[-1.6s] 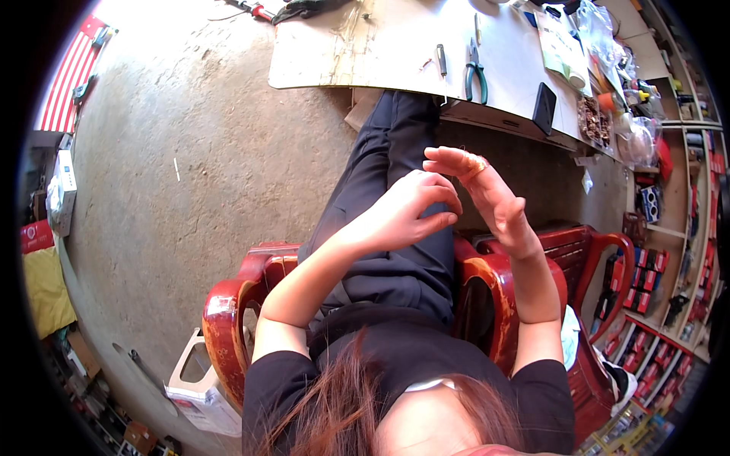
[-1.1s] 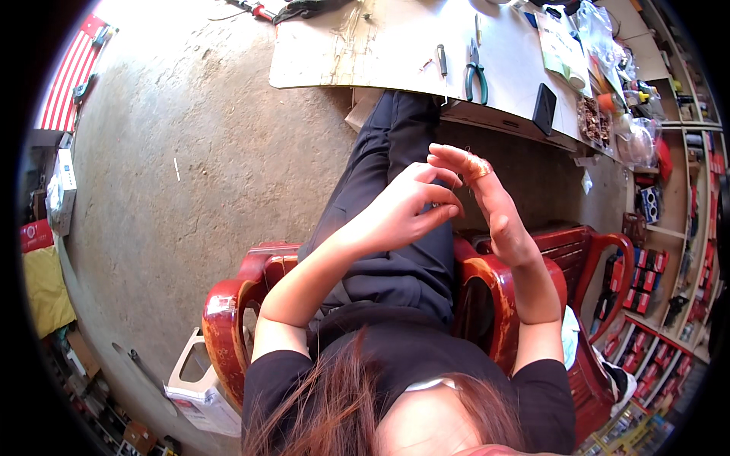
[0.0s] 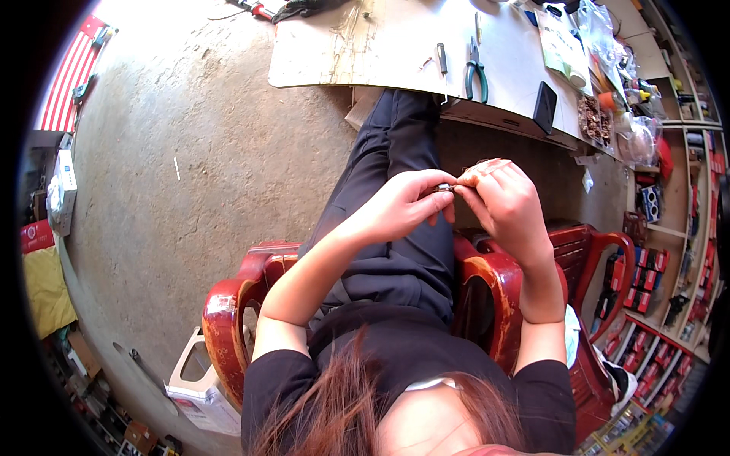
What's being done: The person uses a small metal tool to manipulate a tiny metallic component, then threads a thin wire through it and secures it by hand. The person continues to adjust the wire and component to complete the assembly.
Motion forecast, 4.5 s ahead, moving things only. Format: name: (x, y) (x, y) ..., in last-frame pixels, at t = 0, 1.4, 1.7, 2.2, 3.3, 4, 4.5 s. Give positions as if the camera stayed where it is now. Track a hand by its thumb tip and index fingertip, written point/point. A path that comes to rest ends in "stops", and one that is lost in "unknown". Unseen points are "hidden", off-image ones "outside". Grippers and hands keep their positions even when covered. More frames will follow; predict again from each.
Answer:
thin copper wire coil: (474, 174) (482, 169) (482, 169) (484, 170) (492, 173) (507, 178) (513, 186)
left hand: (451, 196)/(461, 190) (447, 180)/(459, 178) (446, 183)/(459, 176) (447, 184)/(458, 174) (452, 177)/(462, 174) (446, 174)/(454, 167) (433, 160)/(445, 160)
right hand: (464, 190)/(473, 183) (468, 186)/(479, 180) (468, 186)/(478, 180) (471, 186)/(481, 182) (475, 189)/(487, 186) (484, 193)/(496, 190) (484, 198)/(498, 195)

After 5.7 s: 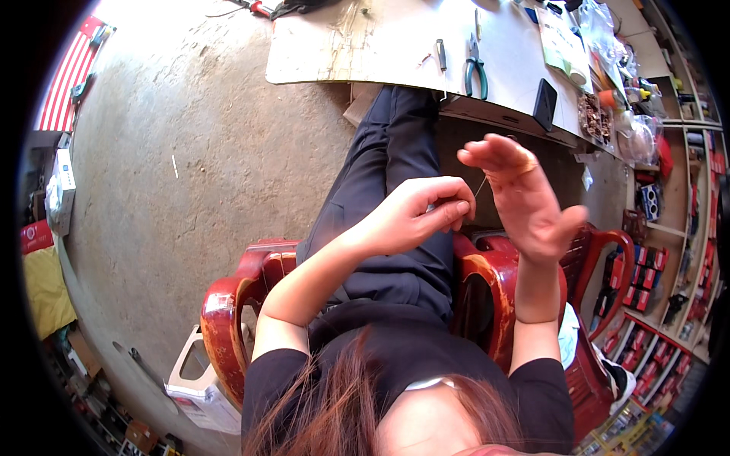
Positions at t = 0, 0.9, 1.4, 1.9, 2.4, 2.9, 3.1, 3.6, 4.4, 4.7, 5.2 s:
small metal motor armature: hidden hidden hidden (455, 180) (460, 191) (458, 173) (450, 174) (452, 210) hidden hidden hidden
thin copper wire coil: (524, 166) (483, 195) (491, 189) (480, 199) (489, 195) (499, 191) (506, 190) (500, 191) (501, 156) (483, 206) (483, 203)
left hand: (466, 208)/(468, 215) (458, 204)/(465, 202) (448, 185)/(459, 183) (457, 191)/(458, 173) (458, 201)/(458, 179) (450, 173)/(463, 174) (438, 166)/(456, 171) (461, 189)/(477, 178) (465, 210)/(470, 213) (457, 201)/(460, 206) (455, 203)/(459, 208)
right hand: (585, 217)/(485, 147) (481, 199)/(481, 221) (484, 195)/(487, 218) (463, 212)/(477, 229) (480, 205)/(486, 232) (491, 199)/(491, 224) (502, 196)/(499, 220) (496, 199)/(498, 226) (536, 194)/(477, 151) (574, 180)/(489, 227) (573, 183)/(491, 220)

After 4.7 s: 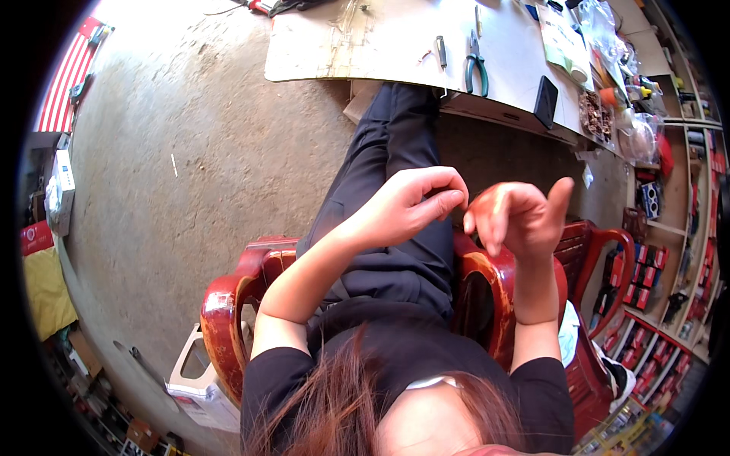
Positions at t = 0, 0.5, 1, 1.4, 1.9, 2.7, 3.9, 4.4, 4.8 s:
thin copper wire coil: (484, 204) (484, 201) (473, 169) (475, 178) (489, 178) (486, 201) (485, 183) (484, 184) (488, 202)
left hand: (458, 199)/(460, 204) (456, 201)/(460, 206) (450, 198)/(451, 190) (447, 198)/(454, 193) (438, 178)/(453, 161) (463, 197)/(466, 209) (464, 208)/(475, 183) (454, 198)/(456, 198) (457, 199)/(459, 201)
right hand: (576, 179)/(490, 225) (574, 182)/(492, 219) (447, 201)/(460, 176) (459, 196)/(474, 190) (469, 194)/(490, 194) (559, 192)/(487, 220) (467, 195)/(485, 200) (467, 196)/(485, 201) (548, 247)/(488, 220)

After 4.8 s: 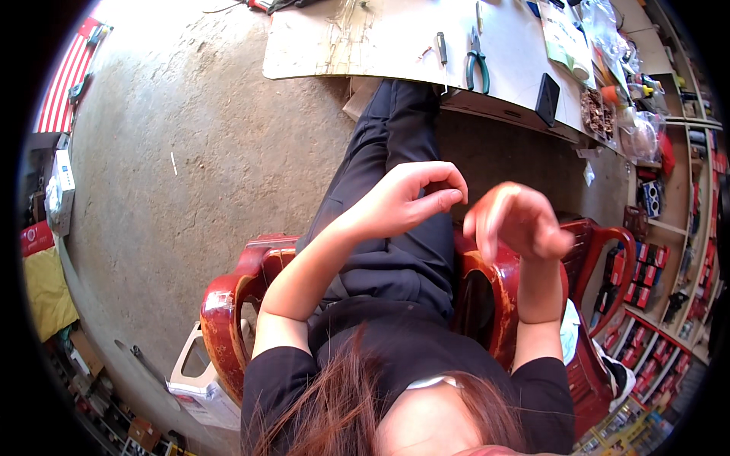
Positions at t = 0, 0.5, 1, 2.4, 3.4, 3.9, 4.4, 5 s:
thin copper wire coil: (488, 202) (475, 201) (466, 173) (488, 152) (487, 173) (496, 174) stops
left hand: (457, 198)/(459, 200) (453, 197)/(453, 199) (460, 202)/(457, 203) (461, 216)/(449, 215) (448, 194)/(455, 193) (431, 164)/(440, 160) (460, 206)/(471, 197) (451, 205)/(457, 196)
right hand: (549, 248)/(488, 220) (510, 194)/(474, 221) (468, 204)/(458, 180) (543, 171)/(455, 139) (474, 183)/(482, 193) (489, 177)/(496, 192) (481, 181)/(489, 193) (483, 179)/(493, 193)

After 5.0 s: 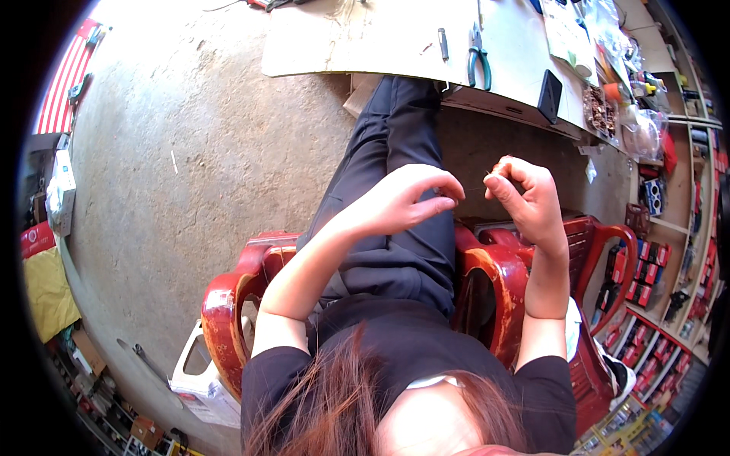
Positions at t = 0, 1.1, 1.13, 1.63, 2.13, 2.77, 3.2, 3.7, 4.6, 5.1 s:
small metal motor armature: hidden hidden hidden hidden (378, 171) (378, 171) hidden hidden hidden (456, 182)
thin copper wire coil: (496, 170) (461, 178) (460, 179) (465, 189) (503, 153) (500, 150) (513, 149) (503, 156) (490, 196) (507, 190)
left hand: (453, 204)/(459, 195) (445, 194)/(449, 192) (444, 193)/(448, 192) (443, 188)/(446, 191) (455, 201)/(458, 203) (454, 202)/(453, 200) (454, 196)/(455, 198) (454, 198)/(452, 199) (453, 202)/(461, 199) (454, 189)/(465, 186)
right hand: (486, 178)/(495, 192) (452, 185)/(461, 195) (452, 184)/(461, 195) (458, 195)/(468, 206) (582, 174)/(482, 124) (537, 178)/(466, 147) (591, 162)/(491, 139) (582, 179)/(479, 163) (526, 184)/(490, 223) (537, 178)/(528, 220)

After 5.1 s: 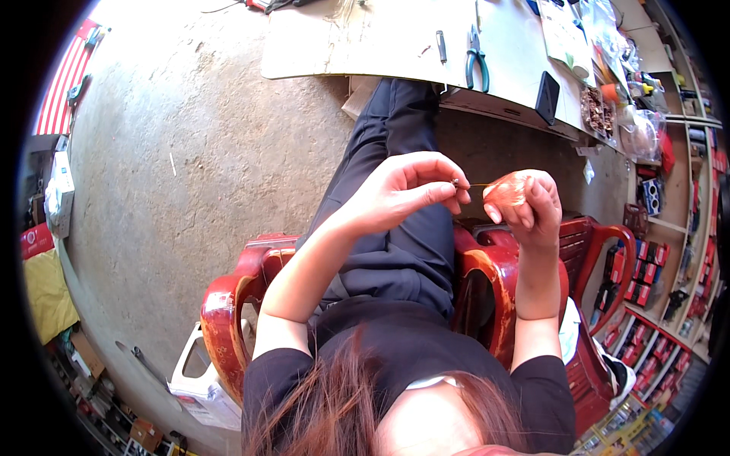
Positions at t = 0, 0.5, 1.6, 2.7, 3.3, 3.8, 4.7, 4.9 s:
small metal motor armature: (455, 184) (449, 190) (442, 178) (435, 162) (432, 179) hidden hidden hidden
thin copper wire coil: (505, 192) (504, 198) (507, 198) (500, 199) (503, 193) (495, 189) (476, 200) (473, 209)
left hand: (453, 190)/(463, 187) (457, 206)/(450, 186) (438, 182)/(441, 176) (438, 172)/(434, 155) (424, 169)/(430, 179) (463, 217)/(472, 181) (462, 212)/(472, 177) (465, 226)/(476, 188)
right hand: (535, 179)/(527, 220) (528, 189)/(515, 230) (530, 189)/(520, 230) (522, 191)/(508, 228) (528, 184)/(519, 226) (516, 177)/(506, 219) (485, 188)/(481, 228) (482, 199)/(481, 238)

